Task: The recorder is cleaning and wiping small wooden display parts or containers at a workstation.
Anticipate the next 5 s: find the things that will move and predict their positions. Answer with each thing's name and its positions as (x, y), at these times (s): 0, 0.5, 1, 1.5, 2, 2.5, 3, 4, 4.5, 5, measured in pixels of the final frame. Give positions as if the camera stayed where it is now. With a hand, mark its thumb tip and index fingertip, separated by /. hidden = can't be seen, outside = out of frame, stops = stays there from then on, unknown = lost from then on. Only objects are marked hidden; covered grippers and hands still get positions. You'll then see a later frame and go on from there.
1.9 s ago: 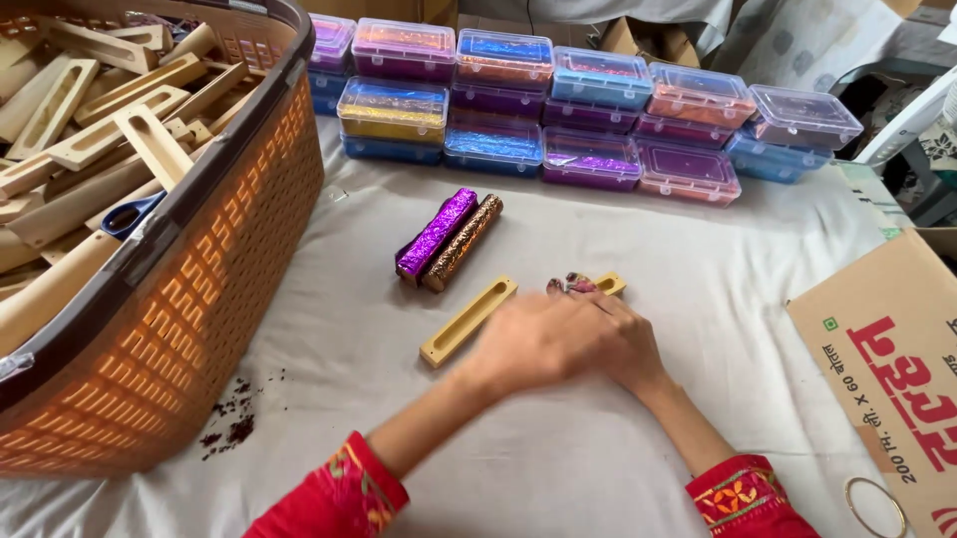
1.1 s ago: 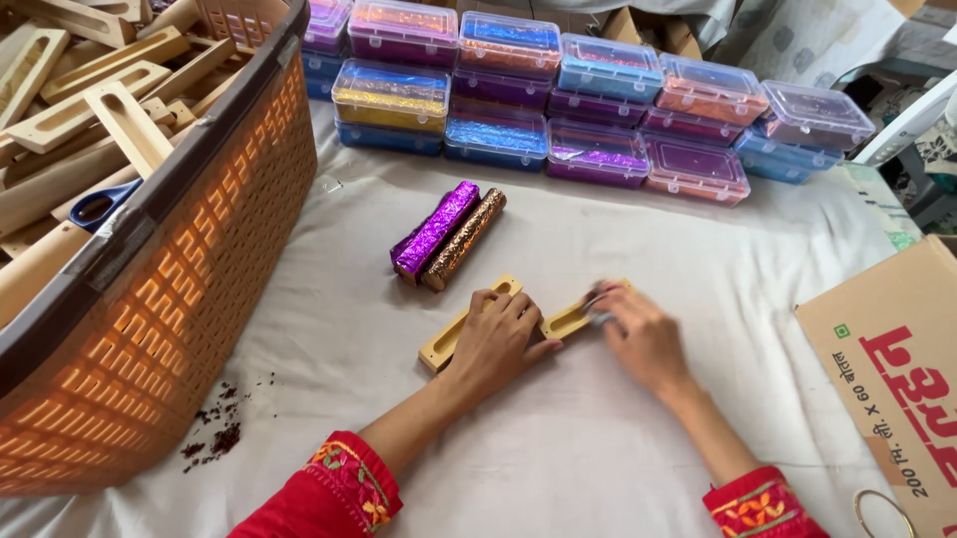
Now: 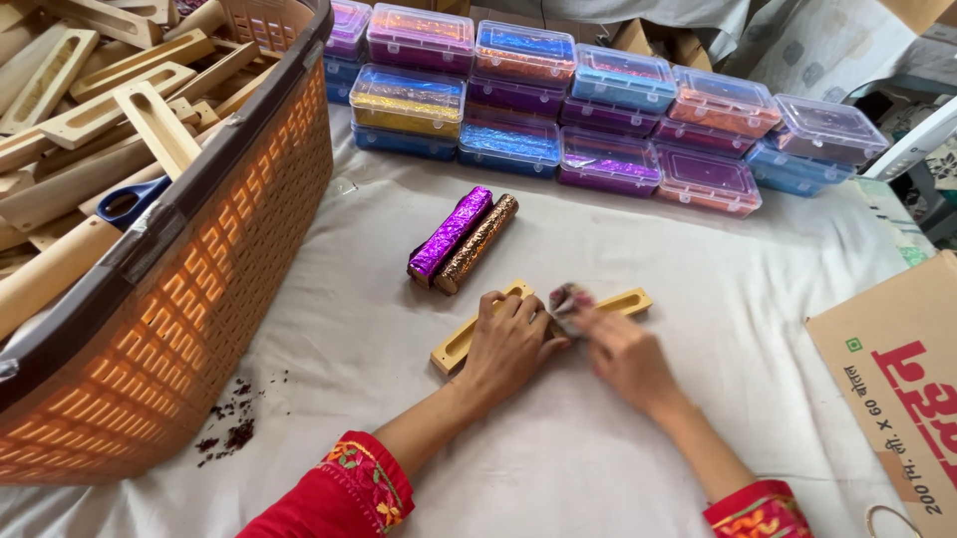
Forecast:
crumpled pink and grey cloth: (570, 305) (609, 298) (634, 298) (619, 300) (576, 309) (569, 310) (601, 294) (625, 289) (614, 289) (574, 312)
right hand: (601, 338)/(581, 310) (626, 332)/(612, 310) (635, 324)/(624, 307) (625, 336)/(611, 319) (603, 343)/(585, 325) (601, 340)/(581, 320) (623, 324)/(605, 304) (639, 322)/(623, 299) (628, 321)/(612, 298) (610, 340)/(594, 320)

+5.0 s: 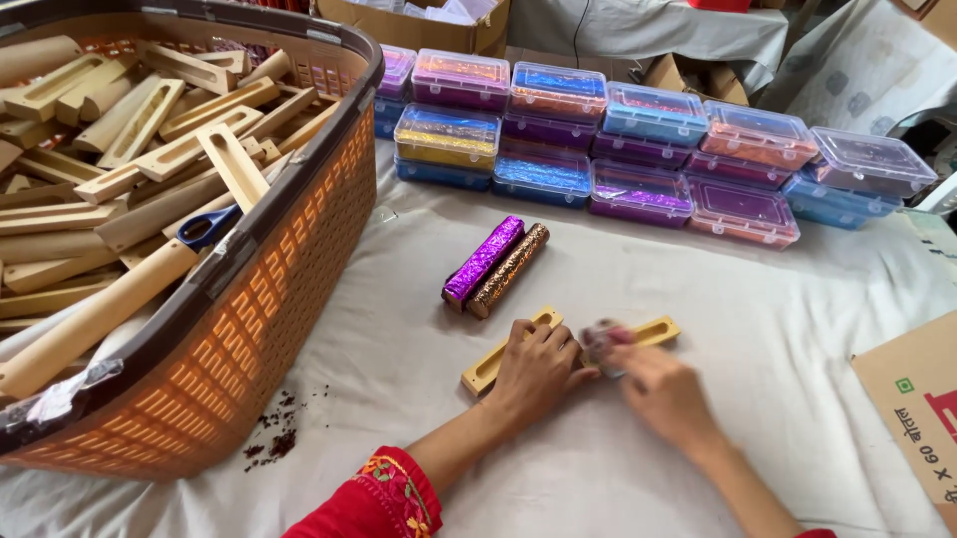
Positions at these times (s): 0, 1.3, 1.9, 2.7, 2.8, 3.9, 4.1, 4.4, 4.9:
crumpled pink and grey cloth: (604, 342) (605, 345) (656, 324) (651, 328) (613, 316) (658, 319) (598, 338) (621, 335) (603, 347)
right hand: (640, 371)/(624, 351) (635, 368)/(621, 348) (666, 353)/(653, 335) (657, 354)/(647, 335) (635, 356)/(622, 327) (667, 356)/(655, 336) (627, 369)/(607, 343) (646, 362)/(634, 343) (629, 367)/(619, 350)

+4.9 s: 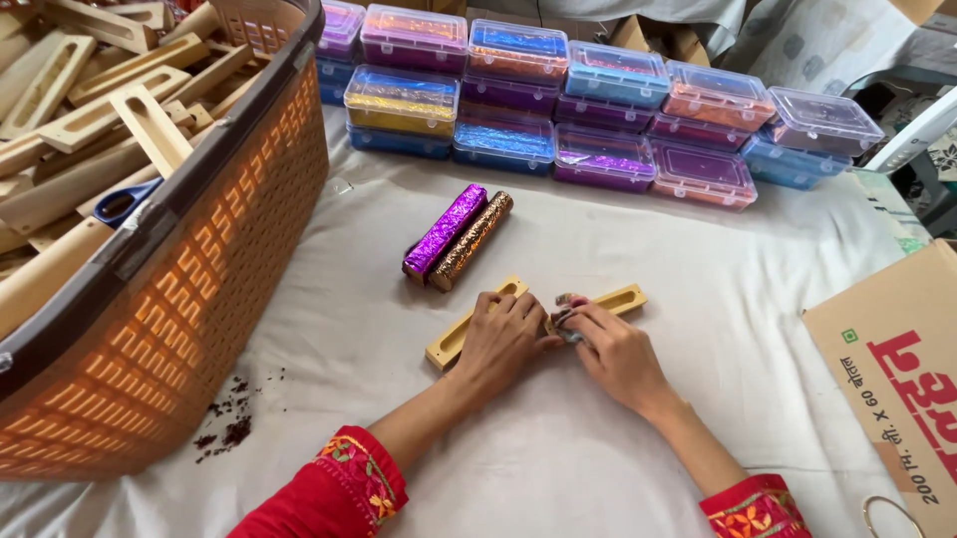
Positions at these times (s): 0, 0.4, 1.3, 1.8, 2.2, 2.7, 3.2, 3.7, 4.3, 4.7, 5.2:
crumpled pink and grey cloth: (567, 315) (584, 286) (573, 295) (567, 302) (568, 308) (573, 299) (596, 288) (609, 291) (621, 283) (620, 285) (608, 301)
left hand: (563, 341)/(534, 316) (546, 320)/(542, 308) (542, 322)/(541, 313) (551, 327)/(545, 310) (549, 324)/(547, 298) (554, 330)/(542, 309) (551, 328)/(532, 311) (545, 322)/(545, 313) (550, 331)/(549, 307) (544, 323)/(553, 314) (570, 367)/(553, 333)
right hand: (592, 334)/(583, 318) (614, 318)/(600, 293) (606, 324)/(580, 298) (595, 339)/(573, 316) (593, 335)/(575, 317) (601, 334)/(586, 314) (612, 324)/(595, 305) (623, 316)/(604, 300) (640, 310)/(618, 285) (634, 316)/(611, 294) (618, 319)/(607, 307)

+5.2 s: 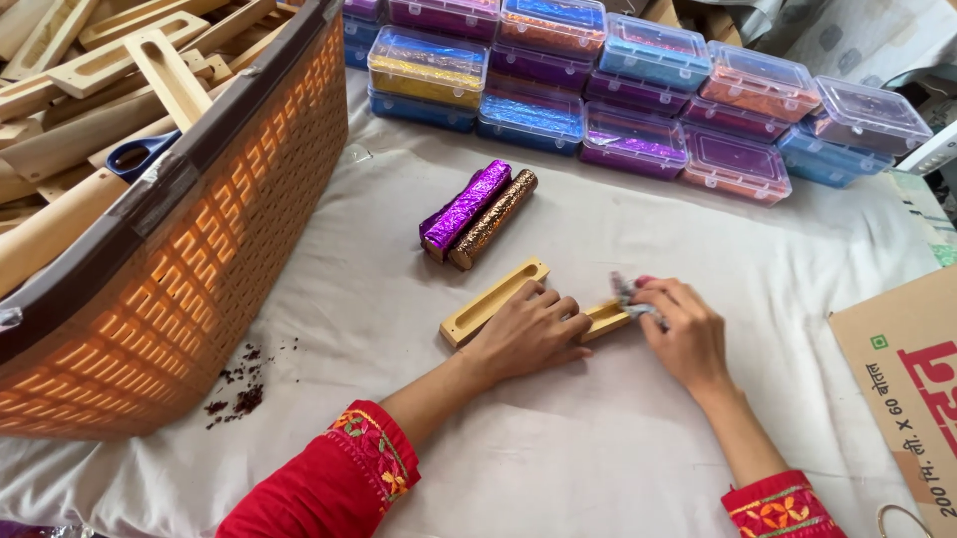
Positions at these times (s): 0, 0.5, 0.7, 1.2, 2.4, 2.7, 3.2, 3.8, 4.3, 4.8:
crumpled pink and grey cloth: (634, 294) (648, 298) (605, 307) (603, 308) (643, 293) (596, 307) (588, 296) (601, 286) (642, 272) (637, 274)
slotted light wooden block: (613, 314) (614, 312) (625, 308) (623, 306) (611, 306) (619, 303) (617, 301) (606, 302) (606, 293) (604, 292)
left hand: (590, 359)/(575, 324) (581, 338)/(578, 309) (579, 337)/(578, 310) (581, 337)/(578, 306) (567, 325)/(572, 299) (570, 325)/(573, 302) (578, 328)/(555, 305) (572, 324)/(557, 296) stops
right hand: (643, 314)/(633, 301) (655, 313)/(647, 300) (629, 325)/(618, 306) (628, 329)/(618, 308) (651, 318)/(641, 297) (613, 335)/(601, 310) (622, 323)/(602, 296) (613, 313)/(604, 280) (645, 308)/(629, 279) (636, 306)/(626, 280)

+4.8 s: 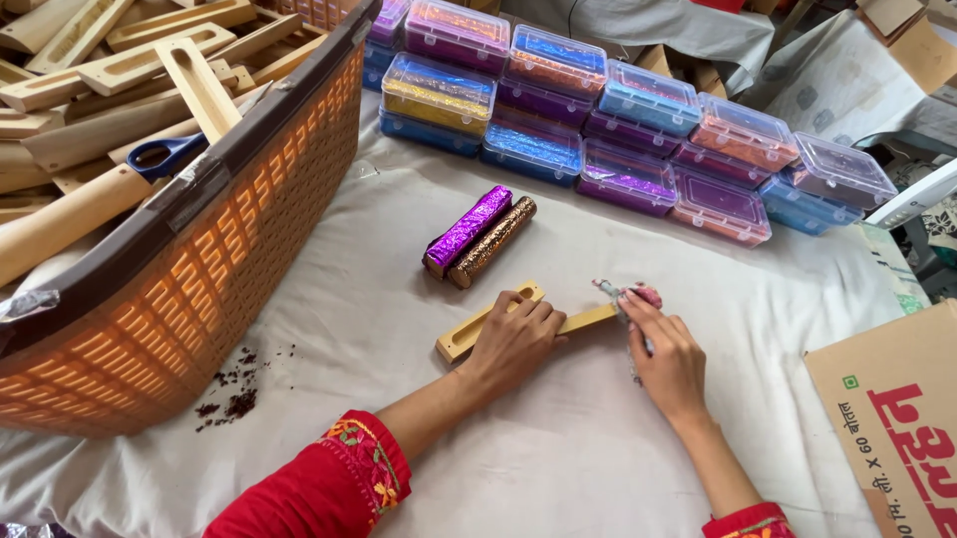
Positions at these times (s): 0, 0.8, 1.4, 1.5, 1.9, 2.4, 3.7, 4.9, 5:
crumpled pink and grey cloth: (630, 299) (622, 305) (639, 303) (599, 312) (625, 305) (606, 309) (632, 305) (585, 324) (594, 320)
slotted light wooden block: (598, 315) (595, 322) (601, 321) (603, 320) (598, 322) (602, 322) (602, 318) (612, 323) (616, 322)
right hand: (628, 330)/(619, 304) (626, 339)/(610, 315) (650, 337)/(630, 305) (621, 344)/(601, 313) (640, 338)/(620, 308) (628, 339)/(604, 306) (639, 327)/(625, 302) (587, 354)/(586, 326) (600, 348)/(600, 323)

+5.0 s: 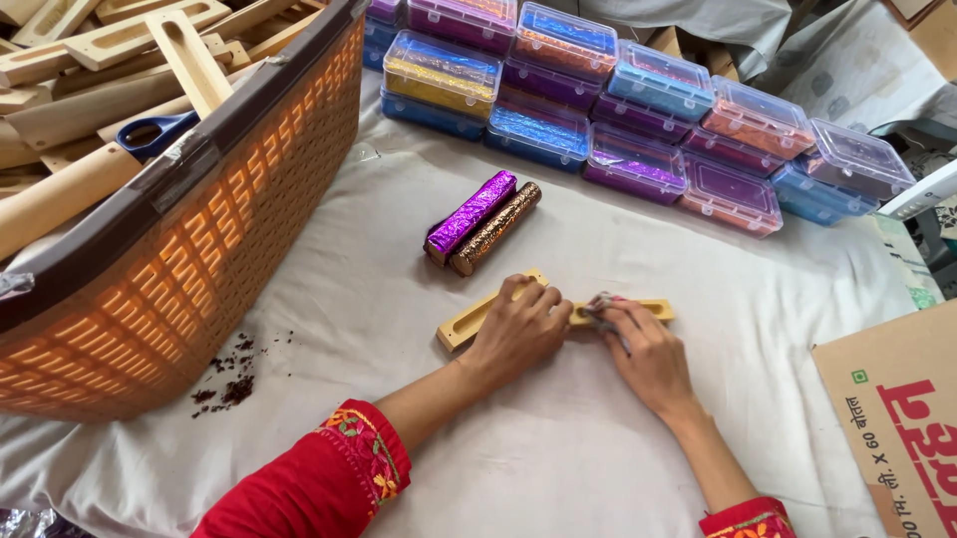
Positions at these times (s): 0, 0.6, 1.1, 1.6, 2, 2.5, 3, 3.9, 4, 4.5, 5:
crumpled pink and grey cloth: (600, 309) (589, 301) (588, 305) (654, 297) (599, 311) (604, 315) (619, 304) (632, 306) (616, 314) (608, 299) (587, 296)
slotted light wooden block: (622, 312) (700, 303) stops
slotted light wooden block: (490, 312) (513, 317) (519, 317) (612, 307) (616, 311) (612, 314) (604, 317) (608, 319) (608, 319) (612, 315) (613, 308)
left hand: (563, 323)/(558, 310) (555, 321)/(574, 292) (564, 324)/(589, 299) (563, 328)/(579, 301) (572, 338)/(570, 304) (578, 343)/(579, 295) (573, 342)/(572, 305) (573, 343)/(575, 298) (574, 343)/(575, 300) (574, 340)/(575, 294) (572, 335)/(574, 290)
right hand: (605, 338)/(606, 313) (595, 338)/(587, 307) (593, 348)/(579, 321) (657, 322)/(644, 300) (607, 340)/(600, 317) (612, 333)/(605, 318) (620, 332)/(612, 314) (633, 324)/(627, 309) (625, 323)/(618, 309) (620, 322)/(615, 301) (599, 345)/(581, 310)

